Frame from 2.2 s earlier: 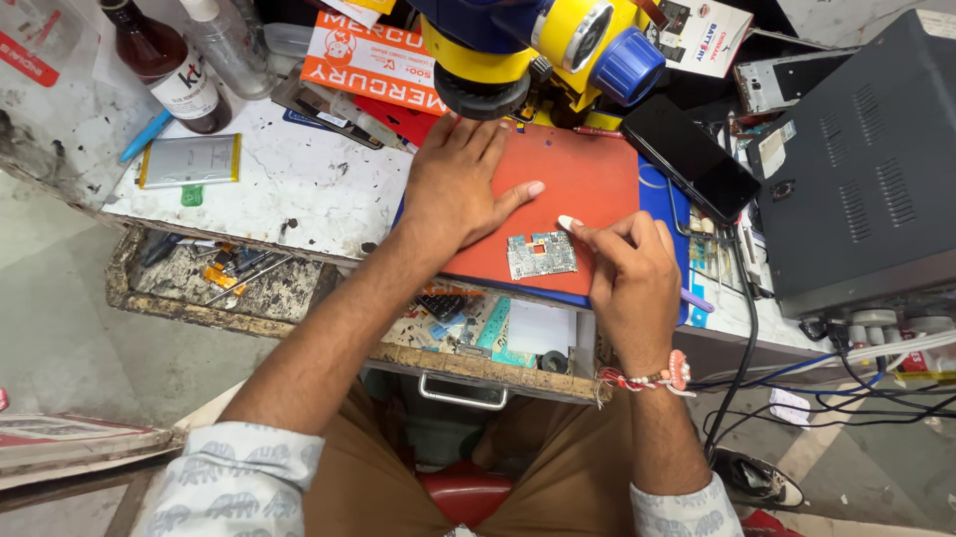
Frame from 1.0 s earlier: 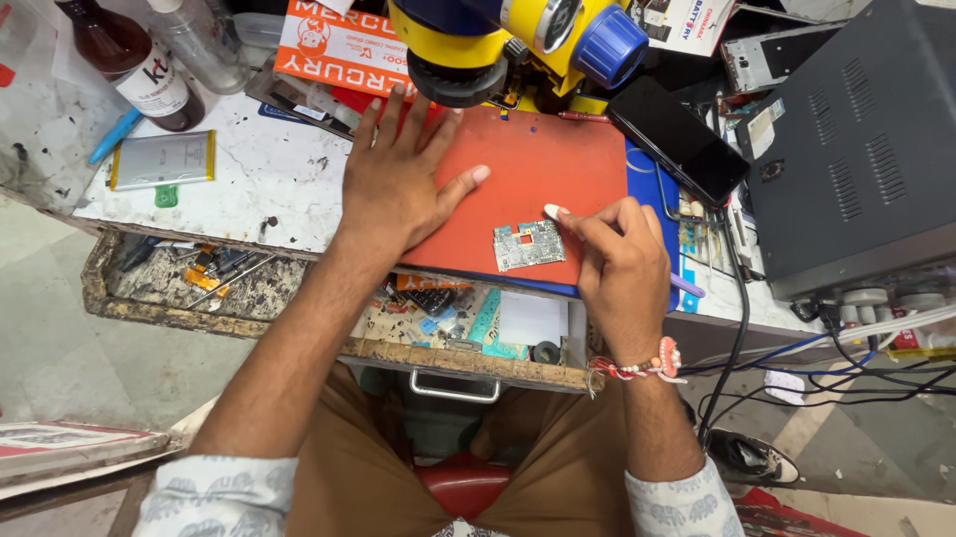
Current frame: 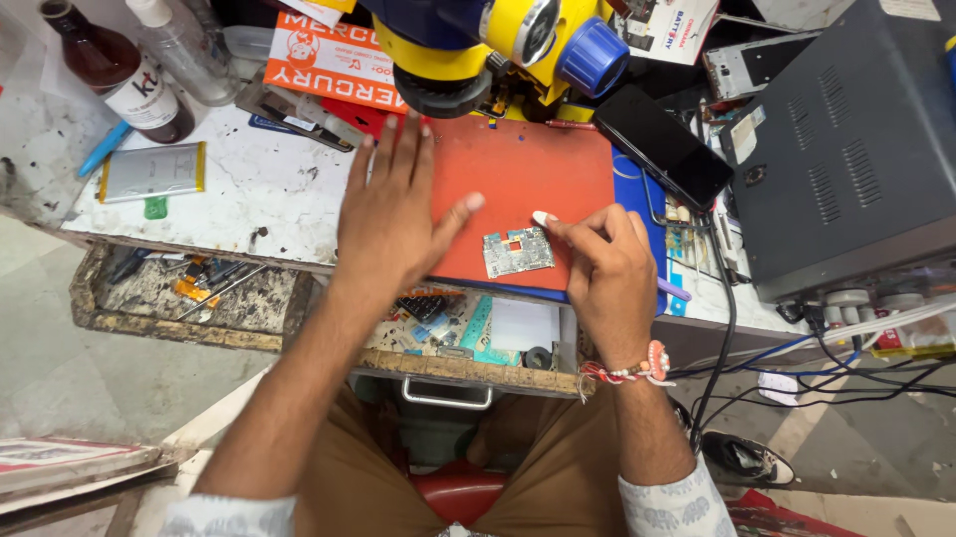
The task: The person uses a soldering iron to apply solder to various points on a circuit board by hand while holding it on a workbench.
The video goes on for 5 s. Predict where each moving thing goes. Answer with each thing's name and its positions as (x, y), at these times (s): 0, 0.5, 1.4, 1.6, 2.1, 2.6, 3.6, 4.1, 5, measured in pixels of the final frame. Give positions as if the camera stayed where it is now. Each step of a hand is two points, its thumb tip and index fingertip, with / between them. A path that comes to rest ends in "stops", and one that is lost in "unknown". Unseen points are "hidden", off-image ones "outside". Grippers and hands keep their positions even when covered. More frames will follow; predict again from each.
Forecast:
purple and white toothbrush: (612, 258) (610, 263) (602, 288) (602, 292) (564, 306) (569, 293) (618, 258) (618, 267) (616, 291)
left hand: (485, 199)/(427, 125) (506, 283)/(488, 220) (498, 281)/(482, 216) (504, 286)/(485, 220) (503, 283)/(489, 223) (502, 285)/(491, 227) (505, 279)/(497, 231) (513, 274)/(507, 230) (507, 296)/(501, 248)
right hand: (574, 242)/(552, 221) (573, 257)/(537, 224) (559, 273)/(536, 248) (562, 276)/(539, 252) (524, 294)/(495, 258) (527, 286)/(503, 248) (595, 275)/(553, 246) (577, 227)/(583, 215) (555, 288)/(528, 272)

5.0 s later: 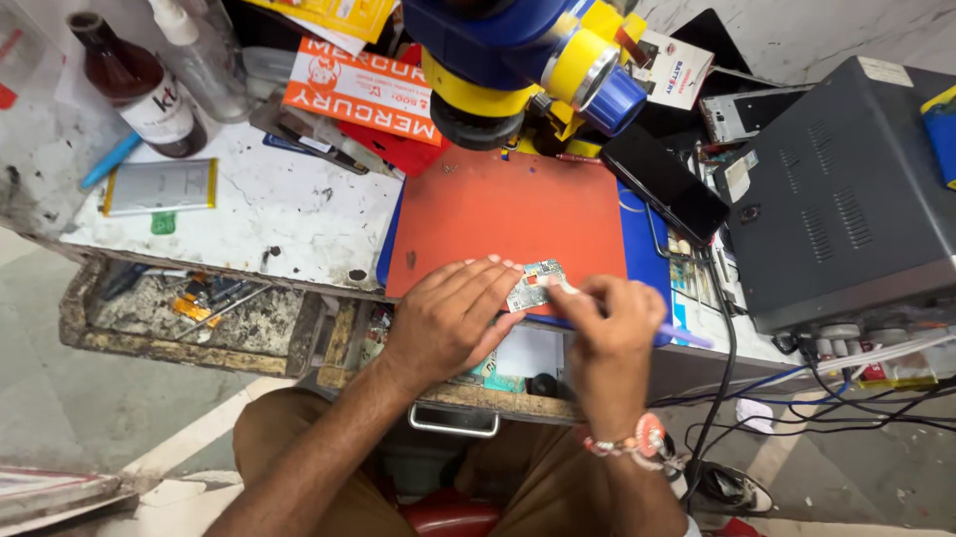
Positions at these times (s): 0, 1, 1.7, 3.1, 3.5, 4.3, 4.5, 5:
purple and white toothbrush: (627, 315) (602, 327) (616, 322) (628, 291) (606, 303) (618, 288) (629, 282) (655, 262)
right hand: (567, 309)/(542, 292) (556, 299)/(531, 279) (558, 300)/(532, 272) (559, 299)/(530, 277) (554, 303)/(524, 282) (598, 263)/(571, 228) (607, 250)/(587, 219) (671, 259)/(686, 223)

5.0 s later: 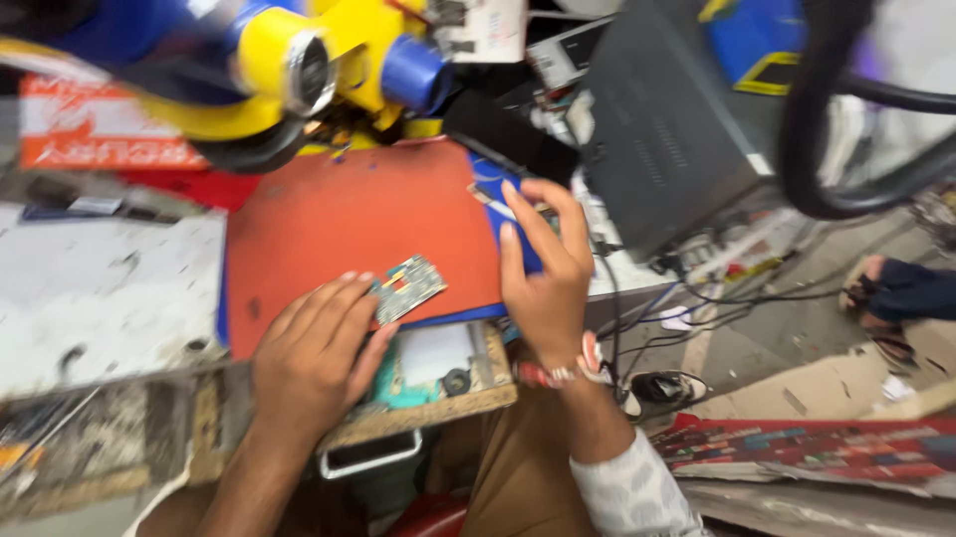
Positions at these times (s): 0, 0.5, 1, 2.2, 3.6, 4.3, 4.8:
small phone circuit board: (406, 288) (407, 288) (404, 290) (394, 287) (394, 287) (388, 295) (388, 295)
purple-handled soldering iron: (871, 57) (871, 57) (888, 72) (341, 365) (526, 271) (488, 254) (508, 251)
left hand: (390, 325)/(372, 295) (390, 327)/(370, 299) (389, 326)/(368, 298) (383, 365)/(378, 343) (381, 342)/(377, 323) (360, 320)/(339, 279) (387, 241)/(366, 254)
right hand: (517, 231)/(516, 193) (825, 180)/(883, 138) (906, 121)/(898, 140) (393, 458)/(390, 459) (520, 262)/(537, 256) (475, 255)/(464, 239) (498, 257)/(486, 246)

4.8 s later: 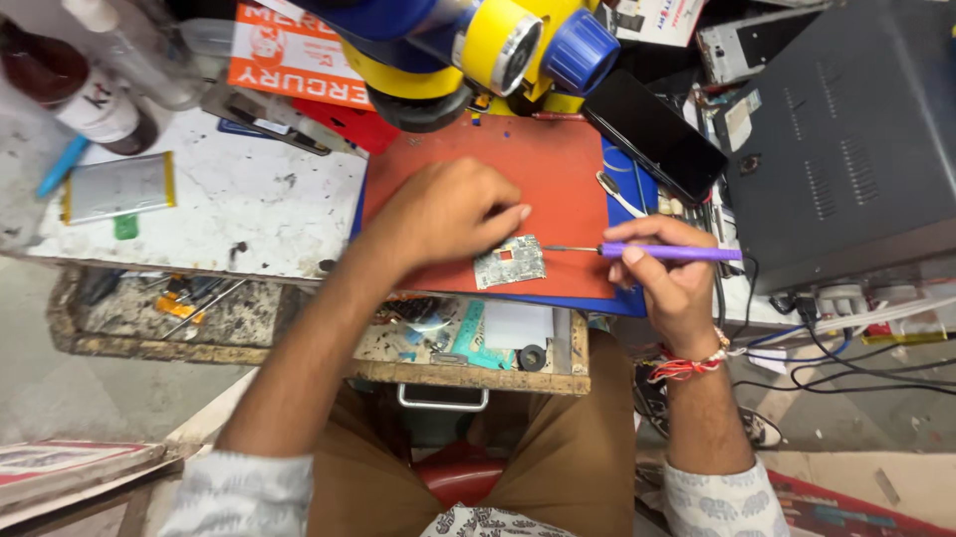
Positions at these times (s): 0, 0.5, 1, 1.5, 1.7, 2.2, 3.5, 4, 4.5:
left hand: (525, 210)/(499, 217) (499, 288)/(531, 228) (502, 278)/(530, 227) (501, 279)/(523, 229) stops

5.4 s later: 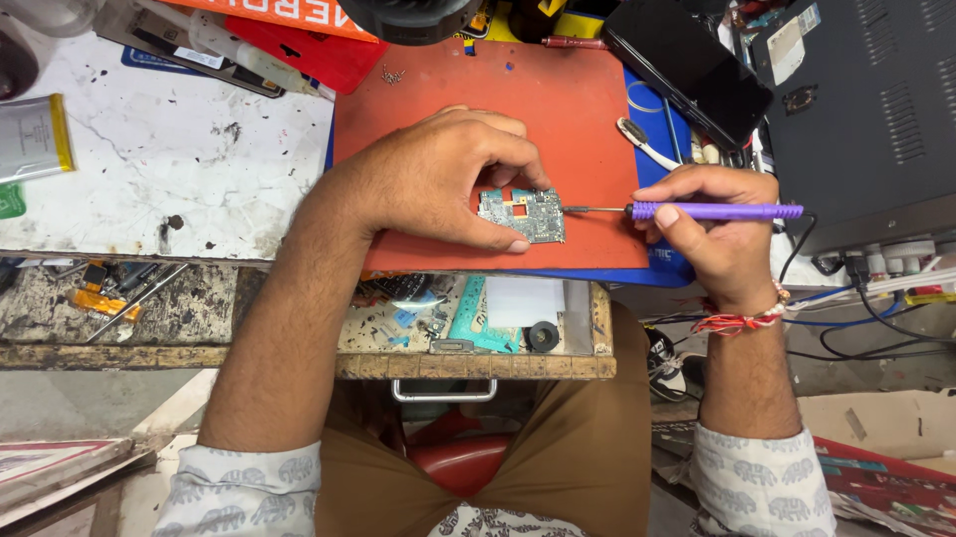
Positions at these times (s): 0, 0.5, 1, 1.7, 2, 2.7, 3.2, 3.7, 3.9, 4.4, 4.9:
small phone circuit board: (523, 216) (519, 216) (520, 216) (521, 216) (521, 217) (520, 213) (494, 198) (491, 219) (503, 218) (491, 224) (504, 216)
purple-handled soldering iron: (683, 212) (684, 211) (684, 212) (685, 217) (682, 216) (694, 204) (653, 160) (653, 182) (664, 200) (655, 205) (669, 204)
left hand: (516, 254)/(533, 196) (514, 251)/(532, 195) (513, 253)/(531, 197) (512, 255)/(532, 197) (512, 255)/(532, 197) (509, 249)/(523, 192) (484, 230)/(493, 170) (477, 264)/(457, 192) (477, 252)/(464, 191) (476, 260)/(462, 197) (483, 255)/(473, 192)
right hand: (656, 206)/(646, 195) (659, 207)/(647, 195) (661, 208)/(649, 196) (659, 215)/(648, 201) (658, 214)/(648, 201) (663, 196)/(653, 194) (641, 172)/(635, 163) (623, 190)/(611, 183) (634, 198)/(620, 188) (629, 209)/(616, 195) (642, 203)/(629, 190)

